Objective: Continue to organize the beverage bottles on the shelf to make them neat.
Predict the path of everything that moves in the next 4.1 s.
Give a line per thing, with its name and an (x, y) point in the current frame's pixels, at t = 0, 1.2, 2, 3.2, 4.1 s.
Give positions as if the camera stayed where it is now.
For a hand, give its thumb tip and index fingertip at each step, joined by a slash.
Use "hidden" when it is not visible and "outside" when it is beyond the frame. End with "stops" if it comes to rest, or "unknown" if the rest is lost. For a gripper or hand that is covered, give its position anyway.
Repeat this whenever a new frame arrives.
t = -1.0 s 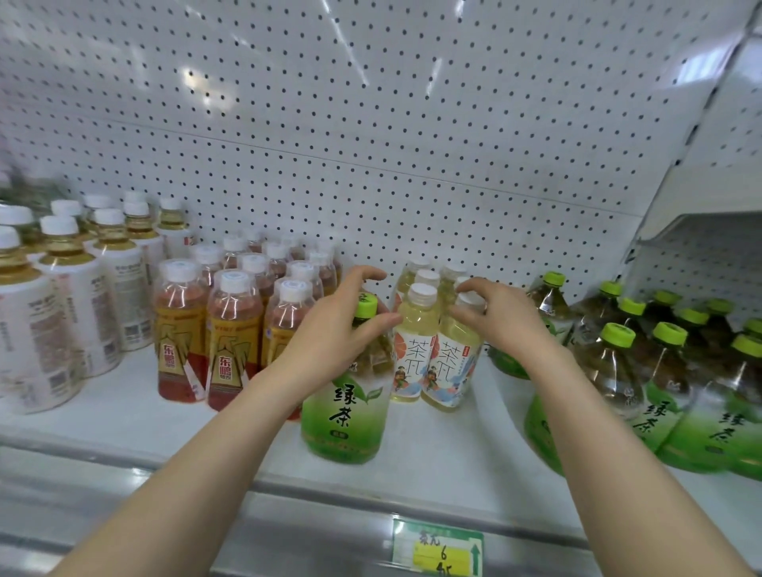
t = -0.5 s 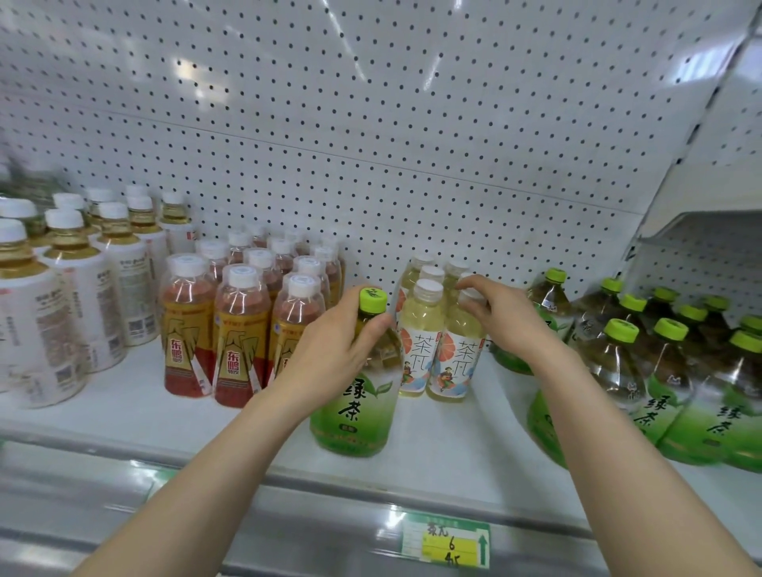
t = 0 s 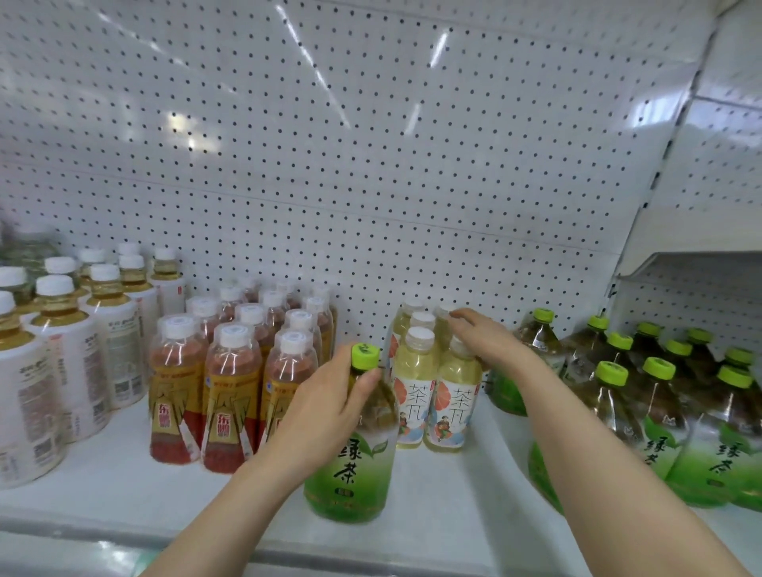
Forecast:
large green tea bottle: (354, 443) (475, 459) (496, 456) (565, 425) (589, 427)
large green tea bottle: (599, 419) (549, 423) (586, 377) stops
large green tea bottle: (651, 425) (651, 425) (629, 431) (643, 432) (642, 431)
left hand: (377, 371)/(375, 368) (500, 391)/(495, 388) (520, 481)/(512, 386) (588, 402)/(526, 364) (599, 450)/(572, 373)
right hand: (446, 316)/(449, 311) (544, 432)/(587, 380) (647, 409)/(648, 366) (761, 409)/outside (656, 439)/(673, 391)

